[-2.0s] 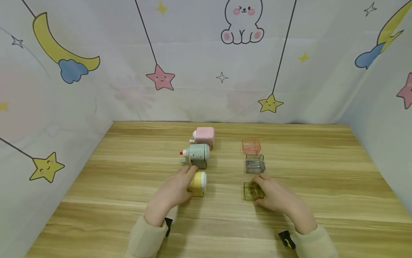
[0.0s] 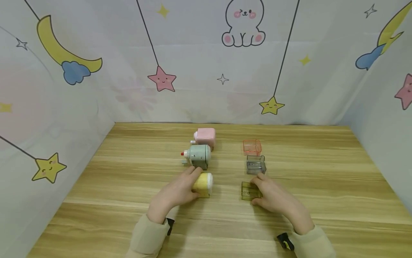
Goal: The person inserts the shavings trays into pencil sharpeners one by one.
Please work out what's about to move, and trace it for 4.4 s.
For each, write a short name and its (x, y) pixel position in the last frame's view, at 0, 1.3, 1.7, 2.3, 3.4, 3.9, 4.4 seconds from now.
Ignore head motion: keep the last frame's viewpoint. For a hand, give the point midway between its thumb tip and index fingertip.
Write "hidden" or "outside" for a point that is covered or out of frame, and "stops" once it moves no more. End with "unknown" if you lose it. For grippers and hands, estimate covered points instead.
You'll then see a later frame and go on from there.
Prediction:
yellow pencil sharpener: (202, 184) (209, 184) (210, 183) (211, 184) (215, 185) (218, 184) (221, 185)
clear yellow shavings tray: (251, 191) (248, 190) (247, 190) (244, 190) (241, 192) stops
left hand: (198, 184) (204, 183) (206, 183) (207, 184) (210, 184) (213, 184) (217, 184)
right hand: (247, 192) (243, 191) (242, 192) (239, 191) (237, 192) stops

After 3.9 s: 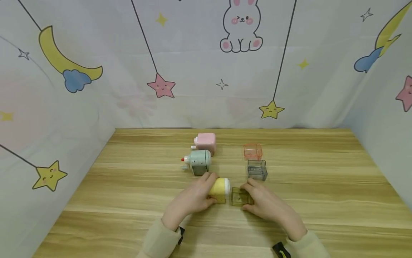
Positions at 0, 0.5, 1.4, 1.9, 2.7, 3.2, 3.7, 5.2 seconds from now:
right hand: (237, 197) (236, 198) (235, 198) (235, 198) (229, 197) stops

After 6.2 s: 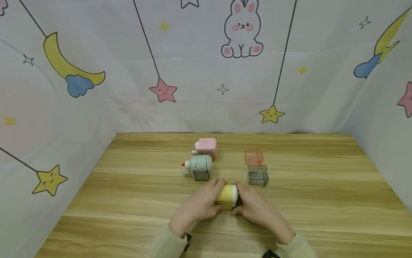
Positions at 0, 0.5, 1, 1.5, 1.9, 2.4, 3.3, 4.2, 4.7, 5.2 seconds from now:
left hand: (221, 195) (221, 195) (221, 195) (221, 195) (222, 194) (222, 194) (220, 187) (210, 171) (207, 167) (203, 164)
right hand: (227, 200) (227, 200) (226, 200) (226, 200) (226, 200) (226, 199) (232, 192) (242, 181) (250, 175) (255, 174)

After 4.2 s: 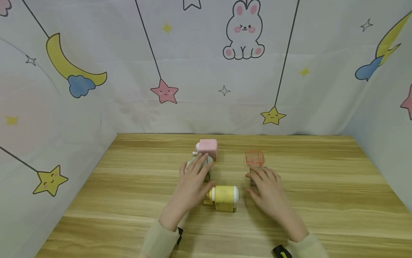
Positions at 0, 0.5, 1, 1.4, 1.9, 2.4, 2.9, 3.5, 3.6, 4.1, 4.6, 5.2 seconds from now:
mint green pencil sharpener: (202, 167) (202, 167) (202, 167) (202, 167) (204, 168) (204, 167) (204, 167) (204, 167) (204, 167) (207, 168) (210, 168) (213, 168)
left hand: (211, 172) (208, 169) (204, 165) (203, 165) (201, 164) (201, 164) (200, 165) (201, 166) (201, 167) (204, 167) (207, 167) (209, 168)
right hand: (243, 182) (251, 177) (256, 175) (258, 173) (258, 173) (258, 173) (258, 173) (256, 172) (256, 173) (254, 172) stops

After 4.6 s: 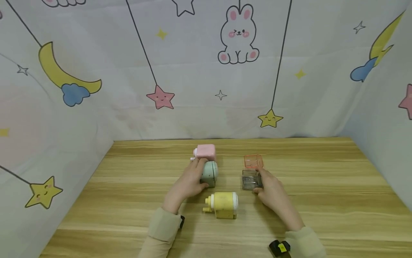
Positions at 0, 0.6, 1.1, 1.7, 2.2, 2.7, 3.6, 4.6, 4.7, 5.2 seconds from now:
mint green pencil sharpener: (208, 173) (211, 173) (213, 174) (216, 173) (218, 173) (219, 173) (222, 174) stops
clear gray shavings tray: (252, 180) (251, 180) (250, 180) (250, 180) (248, 180) (246, 180) (245, 180) (242, 179) stops
left hand: (205, 173) (207, 173) (210, 173) (212, 172) (214, 172) (216, 173) (218, 172) (221, 172) stops
right hand: (251, 176) (249, 176) (249, 176) (249, 176) (247, 175) (245, 175) (243, 176) (240, 174) stops

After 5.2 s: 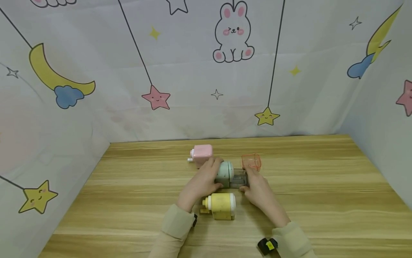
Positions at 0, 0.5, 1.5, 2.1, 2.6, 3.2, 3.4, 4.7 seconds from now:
right hand: (237, 175) (236, 174) (232, 175) (231, 175) (228, 174) (226, 174) stops

